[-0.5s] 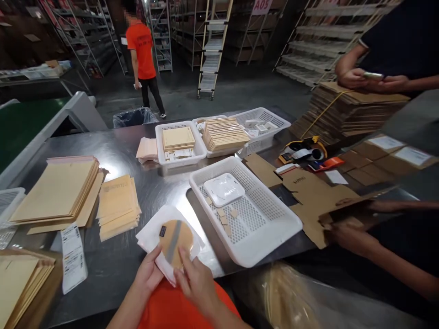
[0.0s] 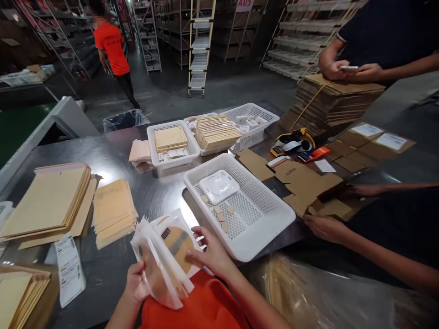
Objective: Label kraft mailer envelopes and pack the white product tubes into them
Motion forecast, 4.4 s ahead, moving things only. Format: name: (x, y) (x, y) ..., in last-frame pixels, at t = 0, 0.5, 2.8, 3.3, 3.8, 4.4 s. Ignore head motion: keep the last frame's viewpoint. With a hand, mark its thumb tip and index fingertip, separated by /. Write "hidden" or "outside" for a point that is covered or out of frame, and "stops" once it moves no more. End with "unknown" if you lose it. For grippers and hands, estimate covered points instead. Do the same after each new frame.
stack of white pouches with round tan patches: (158, 266) (158, 259) hidden (141, 271) (152, 259) (147, 266)
single pouch with round tan patch: (178, 246) (220, 219) (198, 238) (190, 238) (190, 241) (179, 237)
right hand: (188, 249)/(191, 232) (230, 222)/(237, 219) (152, 249)/(159, 239) (194, 231)/(193, 225) (203, 236)/(201, 234) (192, 223)/(189, 224)

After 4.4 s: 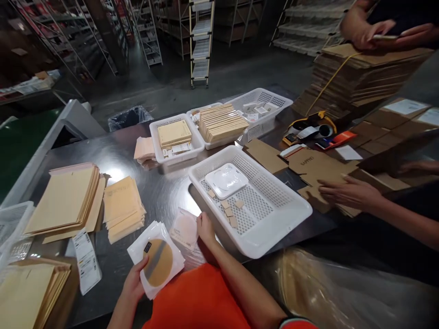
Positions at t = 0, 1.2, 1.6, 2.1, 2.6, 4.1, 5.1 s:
stack of white pouches with round tan patches: (156, 260) (162, 250) (180, 262) (184, 258) (179, 262) (199, 253) (196, 240)
single pouch with round tan patch: (187, 232) (198, 247) (179, 262) (184, 262) hidden hidden hidden
left hand: (153, 256)/(157, 250) (162, 244)/(164, 239) (159, 231)/(182, 241) (179, 252)/(186, 242) (159, 226)/(172, 224) (189, 248)/(188, 240) (182, 239)/(185, 232)
right hand: (199, 218)/(196, 219) (205, 222)/(205, 222) (163, 242)/(161, 223) (190, 250)/(190, 232) (191, 263)/(188, 270) (199, 248)/(186, 232) (200, 232)/(199, 221)

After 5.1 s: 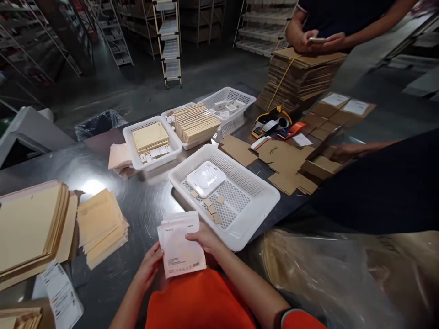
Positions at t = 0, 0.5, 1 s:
left hand: (167, 249)/(170, 240) (174, 250)/(170, 244) (165, 254)/(164, 254)
right hand: (185, 238)/(184, 226) (186, 236)/(187, 219) (212, 177)/(213, 178)

